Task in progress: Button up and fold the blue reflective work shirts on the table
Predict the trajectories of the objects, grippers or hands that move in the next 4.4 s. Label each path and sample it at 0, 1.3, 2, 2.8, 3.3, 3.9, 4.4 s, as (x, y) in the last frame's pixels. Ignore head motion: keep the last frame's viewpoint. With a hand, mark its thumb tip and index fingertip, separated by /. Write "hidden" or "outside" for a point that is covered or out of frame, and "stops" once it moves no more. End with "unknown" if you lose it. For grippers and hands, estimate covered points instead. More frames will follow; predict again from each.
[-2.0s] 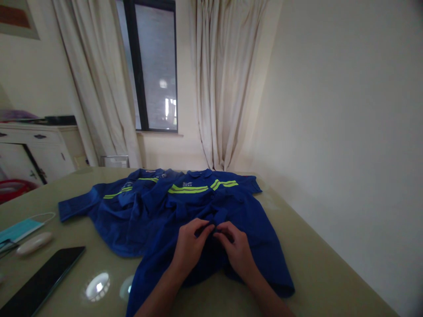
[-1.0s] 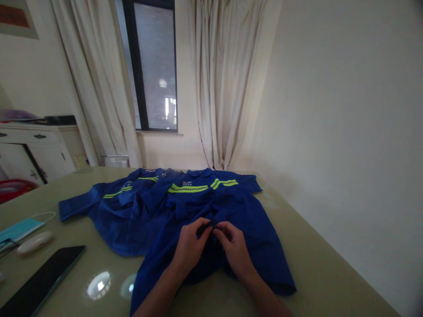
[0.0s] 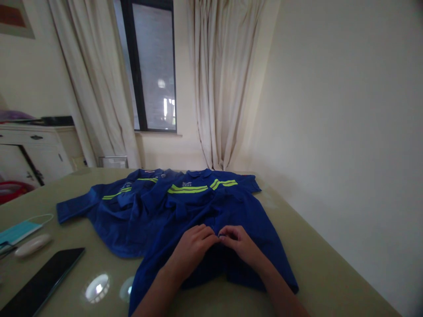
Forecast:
left hand: (215, 244)/(219, 243) (209, 229)/(212, 232) (211, 232)/(218, 228) (213, 233)/(213, 224) (214, 233)/(213, 234) (214, 229)/(210, 238) (220, 250)/(212, 250)
right hand: (218, 238)/(218, 240) (215, 234)/(217, 236) (216, 230)/(222, 240) (217, 232)/(220, 235) (215, 238)/(218, 238) (215, 239)/(219, 239) (216, 230)/(220, 235)

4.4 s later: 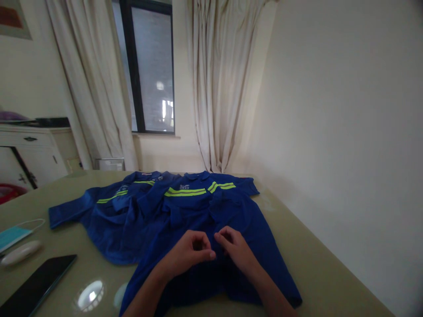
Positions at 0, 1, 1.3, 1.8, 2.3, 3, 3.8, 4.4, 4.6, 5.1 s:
left hand: (217, 255)/(209, 255) (213, 256)/(217, 250) (209, 246)/(212, 246) (210, 238)/(218, 233) (210, 241)/(220, 234) (209, 238)/(214, 236) (208, 238)/(214, 239) (207, 238)/(212, 242) (207, 238)/(214, 240) (211, 234)/(212, 236)
right hand: (214, 234)/(218, 240) (222, 233)/(220, 227) (221, 235)/(222, 220) (217, 239)/(213, 226) (215, 235)/(216, 228) (213, 240)/(214, 236) (217, 237)/(213, 238) (215, 237)/(209, 240) (215, 239)/(211, 239) (215, 236)/(213, 241)

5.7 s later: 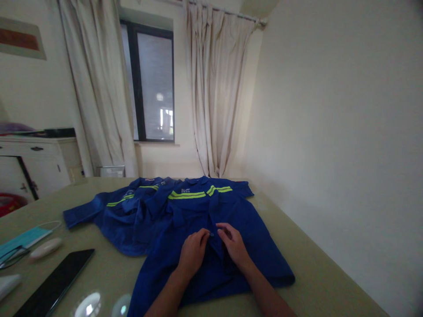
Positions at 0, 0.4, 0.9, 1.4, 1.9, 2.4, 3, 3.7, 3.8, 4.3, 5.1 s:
blue short-sleeved reflective work shirt: (211, 229) (211, 236) (214, 245) (212, 240) (215, 238) (212, 237) (212, 238) (212, 238) (212, 238) (212, 238) (214, 242)
left hand: (207, 234)/(212, 233) (173, 304)/(182, 284) (159, 311)/(163, 311) (212, 264)/(213, 268) (210, 235)/(216, 228) (207, 232)/(211, 232) (207, 229)/(211, 229) (207, 230)/(211, 230) (207, 230)/(211, 230) (209, 228)/(214, 229) (207, 227)/(210, 227)
right hand: (217, 229)/(214, 227) (266, 273)/(257, 271) (287, 296)/(282, 281) (214, 234)/(212, 225) (225, 231)/(221, 227) (218, 232)/(214, 227) (218, 229)/(211, 226) (216, 232)/(210, 229) (216, 233)/(210, 229) (214, 229)/(212, 231) (215, 229)/(212, 226)

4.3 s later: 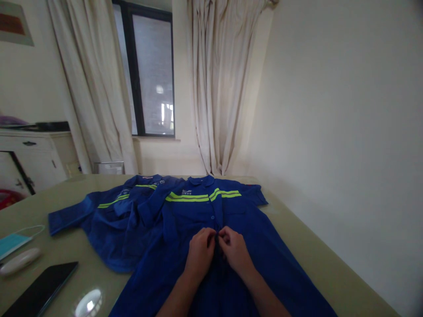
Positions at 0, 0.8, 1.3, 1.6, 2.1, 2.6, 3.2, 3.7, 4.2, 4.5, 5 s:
blue short-sleeved reflective work shirt: (216, 247) (218, 252) (215, 268) (215, 268) (219, 258) (219, 259) (218, 259) stops
left hand: (212, 236)/(218, 237) (211, 234)/(214, 233) (209, 282)/(208, 254) (208, 298)/(210, 265) (213, 242)/(214, 244) (212, 244)/(214, 243) (209, 241)/(215, 242) (211, 243)/(213, 244) (212, 240)/(217, 244) stops
right hand: (218, 236)/(216, 238) (220, 236)/(216, 233) (226, 244)/(218, 221) (230, 232)/(224, 223) (229, 232)/(226, 235) (224, 231)/(221, 235) (219, 240)/(218, 239) (222, 251)/(220, 244) (221, 237)/(217, 242) (221, 243)/(219, 243) (222, 239)/(221, 241)

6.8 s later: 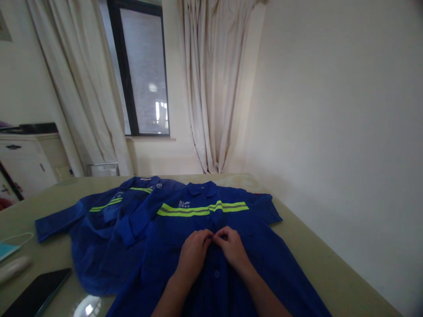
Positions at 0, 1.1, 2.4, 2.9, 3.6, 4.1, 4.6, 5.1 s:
blue short-sleeved reflective work shirt: (214, 259) (214, 265) (219, 268) (218, 269) stops
left hand: (208, 239)/(214, 238) (208, 261)/(210, 241) (208, 238)/(210, 238) stops
right hand: (216, 237)/(215, 238) (214, 242)/(215, 243) (231, 222)/(228, 214) (222, 232)/(225, 232) (218, 231)/(214, 228) (215, 236)/(210, 236) (216, 233)/(216, 235) (217, 238)/(211, 238)

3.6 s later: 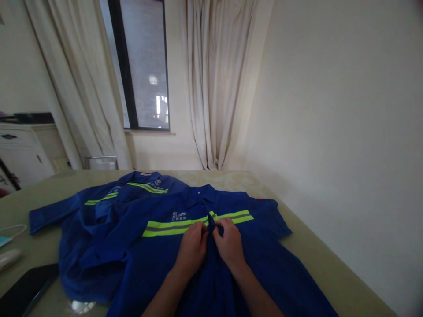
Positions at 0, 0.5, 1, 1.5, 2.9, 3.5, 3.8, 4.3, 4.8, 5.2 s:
right hand: (217, 228)/(212, 225) (213, 233)/(208, 233) (214, 230)/(214, 232) (215, 235)/(209, 235) (212, 232)/(208, 235) (212, 235)/(209, 236) (212, 234)/(208, 237) (211, 235)/(208, 234) (213, 233)/(211, 232) (213, 226)/(210, 231)

